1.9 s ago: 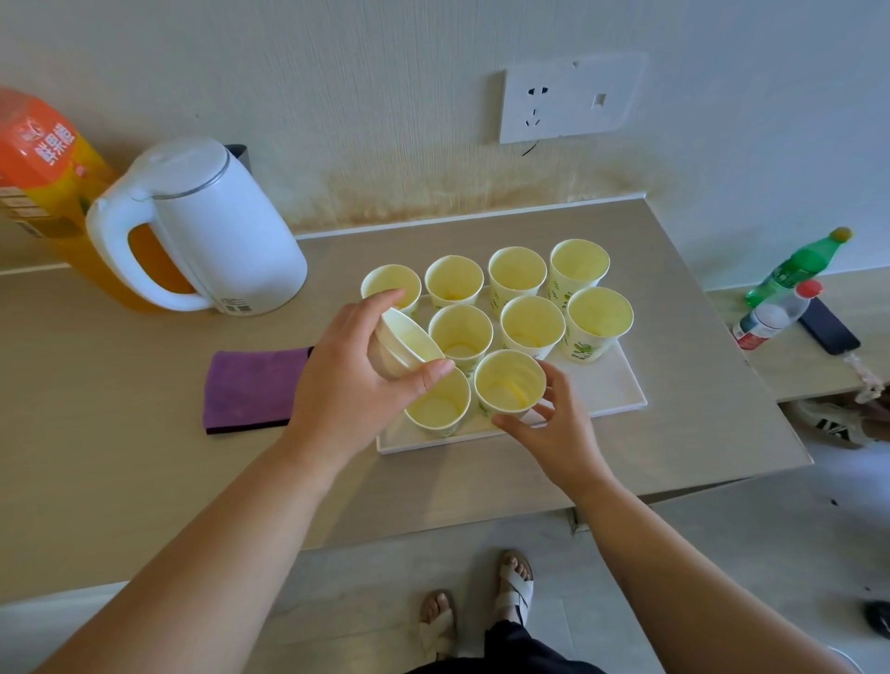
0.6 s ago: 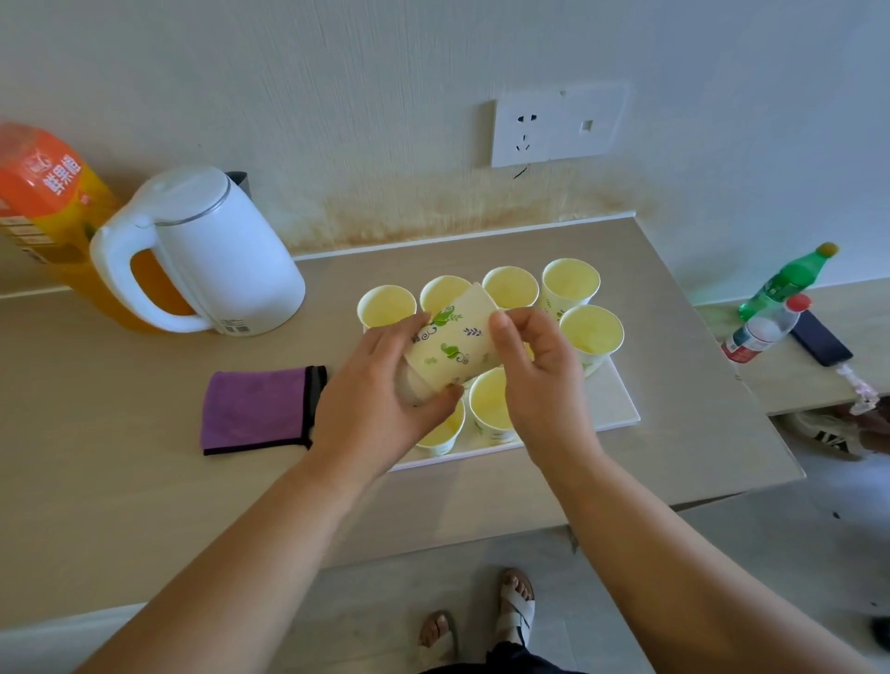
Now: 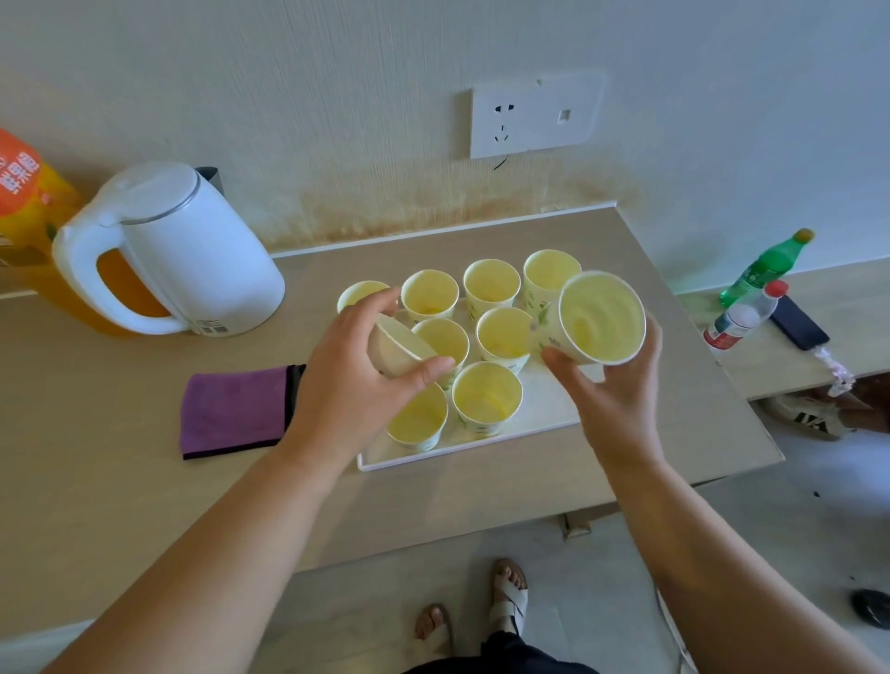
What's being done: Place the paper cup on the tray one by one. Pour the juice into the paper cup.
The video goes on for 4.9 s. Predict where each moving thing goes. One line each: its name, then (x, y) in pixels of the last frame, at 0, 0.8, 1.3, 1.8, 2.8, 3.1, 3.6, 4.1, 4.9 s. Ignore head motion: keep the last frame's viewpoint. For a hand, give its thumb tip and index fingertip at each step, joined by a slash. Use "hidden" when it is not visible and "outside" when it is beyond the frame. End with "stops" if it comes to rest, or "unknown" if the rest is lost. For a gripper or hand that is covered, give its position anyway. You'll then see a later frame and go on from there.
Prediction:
white electric kettle: (188, 254) (188, 254) (188, 254) (188, 254) (188, 254) (188, 254) (188, 254) (190, 254) (117, 248)
paper cup with green print: (592, 320) (557, 384) (530, 401) stops
paper cup with green print: (396, 350) (400, 364) (413, 358) (360, 284) (305, 242) (306, 242) (301, 232) stops
left hand: (458, 360)/(406, 288) (450, 373)/(409, 302) (476, 360)/(421, 300) (380, 229)/(328, 196) (298, 344)/(292, 320) (302, 346)/(294, 321) (104, 266)/(80, 262) (127, 248)/(116, 254) outside
right hand: (546, 351)/(613, 302) (529, 412)/(567, 360) (552, 383)/(579, 361) (340, 324)/(340, 277) (301, 264)/(315, 224) (300, 272)/(321, 223) (266, 211)/(267, 193) (221, 224)/(202, 213) (203, 140)/(206, 148)

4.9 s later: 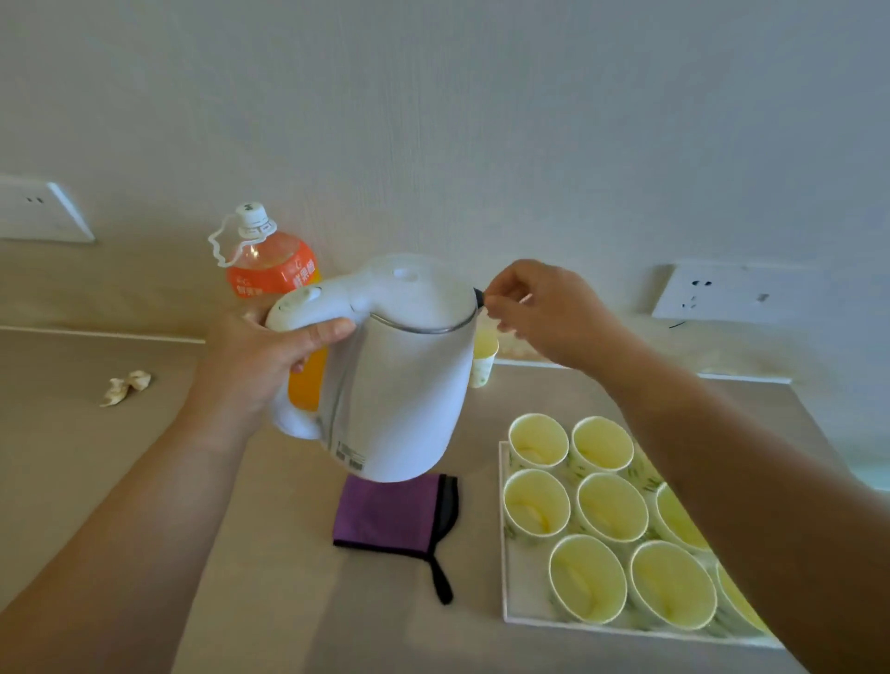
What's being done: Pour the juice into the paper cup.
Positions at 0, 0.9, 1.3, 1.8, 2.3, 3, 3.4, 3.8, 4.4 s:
white electric kettle: (395, 368) (433, 458) (431, 425) (433, 420) (436, 419) (425, 413) (420, 407) (418, 401) (412, 396)
left hand: (357, 323)/(330, 331) (458, 408)/(416, 381) (446, 362)/(416, 351) (460, 369)/(434, 350) (472, 372)/(443, 352) (477, 370)/(433, 346) (461, 353)/(424, 338) (460, 348)/(418, 330) (456, 339)/(419, 323)
right hand: (485, 298)/(483, 303) (505, 384)/(481, 338) (507, 373)/(492, 329) (511, 380)/(499, 341) (513, 386)/(502, 348) (508, 377)/(496, 339) (506, 369)/(493, 331) (505, 365)/(494, 325) (504, 361)/(493, 321)

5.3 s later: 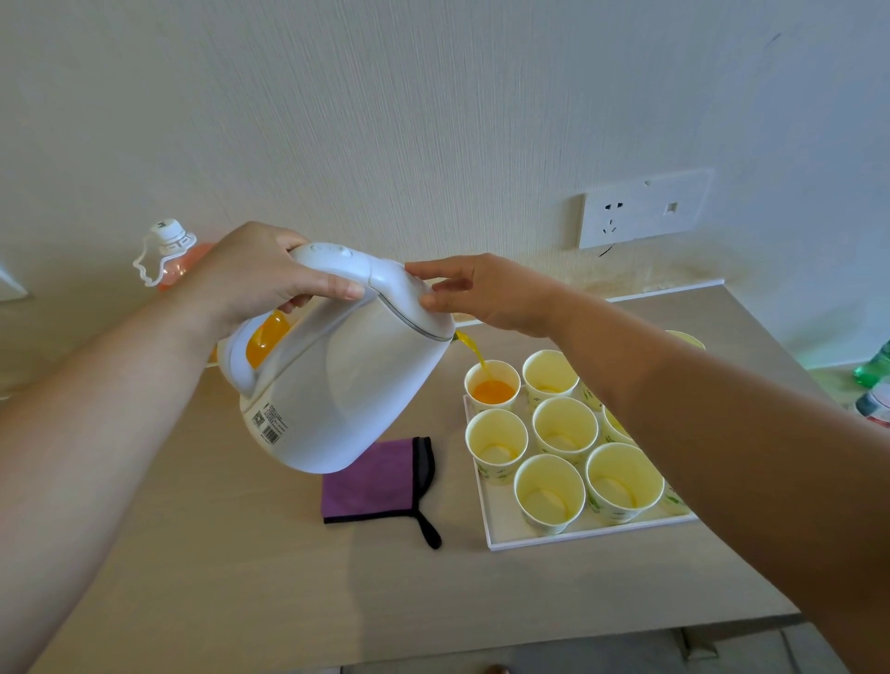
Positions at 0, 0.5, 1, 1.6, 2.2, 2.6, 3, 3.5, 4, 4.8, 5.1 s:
white electric kettle: (343, 360) (345, 358) (345, 357) (362, 359) (389, 374) (408, 362) (428, 324) (452, 328) (452, 338) (443, 336) (437, 334)
left hand: (363, 290)/(325, 282) (364, 287)/(320, 283) (367, 288)/(327, 282) (382, 291)/(345, 286) (412, 318)/(376, 311) (417, 313)/(383, 296) (444, 252)/(392, 247) (496, 264)/(427, 256) (489, 276)/(442, 267) (480, 274)/(435, 265) (475, 272)/(428, 262)
right hand: (422, 304)/(407, 271) (424, 300)/(407, 269) (423, 301)/(408, 269) (435, 306)/(420, 276) (450, 325)/(436, 296) (454, 307)/(440, 280) (480, 254)/(467, 230) (516, 273)/(501, 249) (522, 290)/(508, 266) (515, 288)/(501, 264) (511, 287)/(495, 262)

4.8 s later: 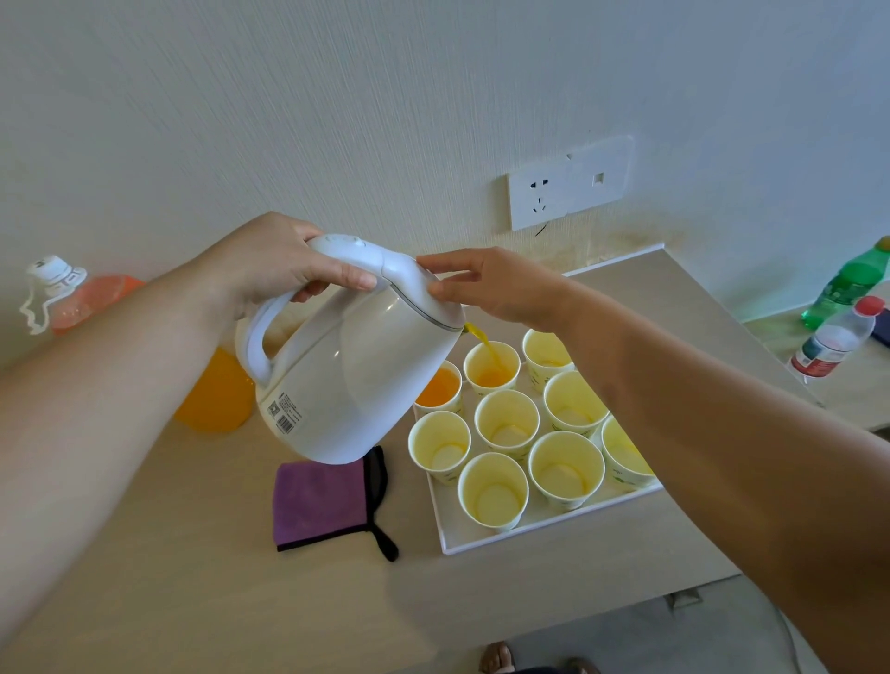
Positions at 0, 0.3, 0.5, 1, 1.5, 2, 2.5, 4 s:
white electric kettle: (356, 350) (348, 350) (343, 350) (332, 353) (328, 350) (325, 349) (324, 342) (353, 347)
left hand: (382, 281)/(329, 278) (374, 281)/(320, 278) (368, 277)/(315, 274) (361, 276)/(300, 275) (360, 271)/(301, 269) (356, 265)/(299, 262) (358, 260)/(296, 258) (381, 277)/(326, 270)
right hand: (429, 289)/(415, 264) (423, 288)/(408, 262) (419, 288)/(404, 261) (415, 284)/(398, 258) (413, 278)/(397, 254) (406, 273)/(392, 249) (408, 271)/(394, 248) (427, 280)/(414, 254)

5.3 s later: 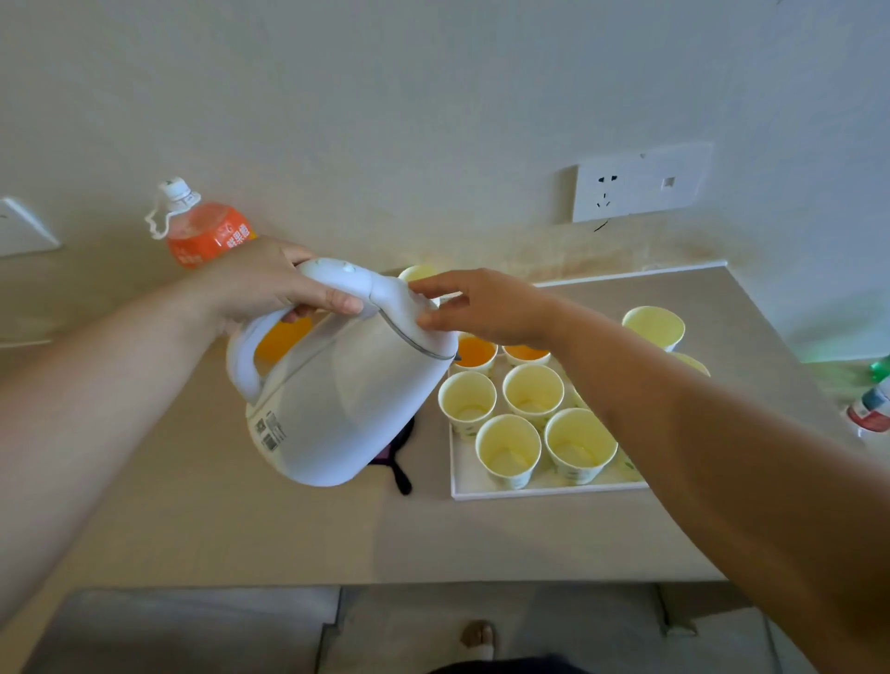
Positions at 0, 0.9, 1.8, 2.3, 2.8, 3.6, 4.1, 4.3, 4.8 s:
white electric kettle: (346, 374) (340, 396) (318, 393) (311, 394) (306, 393) (301, 387) (298, 379) (297, 377) (301, 371)
left hand: (369, 318)/(325, 302) (375, 337)/(335, 327) (356, 328)/(305, 318) (356, 328)/(305, 317) (355, 324)/(303, 315) (351, 319)/(290, 308) (351, 308)/(296, 299) (351, 305)/(299, 296) (355, 298)/(306, 290)
right hand: (419, 322)/(408, 289) (418, 351)/(406, 312) (405, 345)/(393, 304) (402, 345)/(391, 303) (402, 344)/(389, 302) (396, 336)/(386, 292) (397, 330)/(387, 285) (398, 325)/(388, 282) (400, 322)/(390, 279)

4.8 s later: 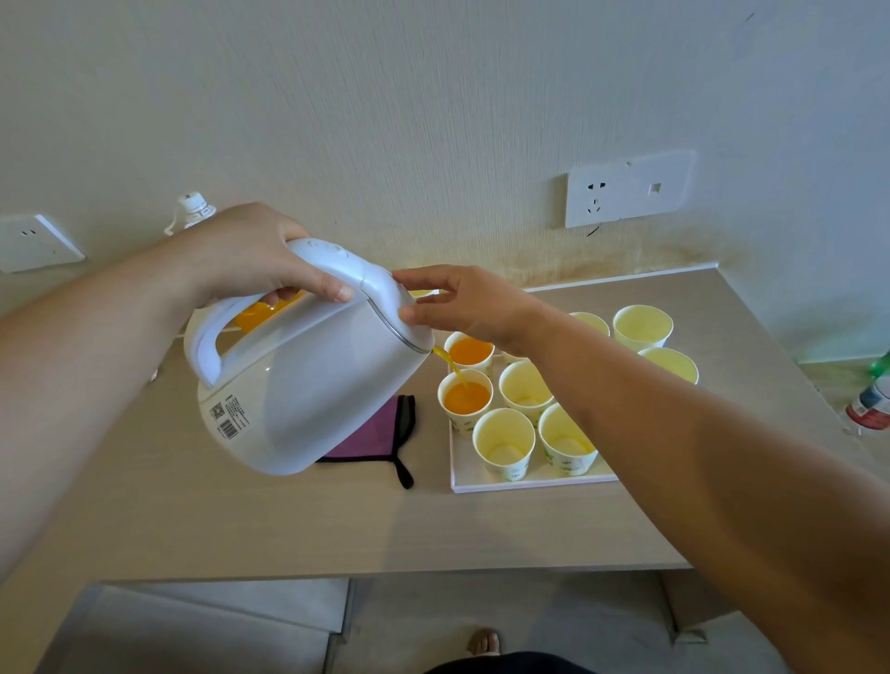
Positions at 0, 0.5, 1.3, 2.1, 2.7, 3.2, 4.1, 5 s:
white electric kettle: (309, 360) (316, 360) (370, 390) (411, 350) (413, 354) (399, 349) (387, 335) (386, 331)
left hand: (357, 293)/(314, 286) (364, 295)/(316, 288) (390, 339)/(348, 331) (452, 281)/(413, 271) (470, 296)/(432, 284) (460, 290)/(419, 277) (453, 281)/(409, 266) (455, 278)/(412, 263)
right hand: (399, 316)/(390, 278) (404, 317)/(395, 280) (423, 340)/(415, 305) (491, 301)/(478, 265) (498, 320)/(483, 285) (491, 324)/(477, 283) (483, 319)/(474, 272) (485, 323)/(475, 274)

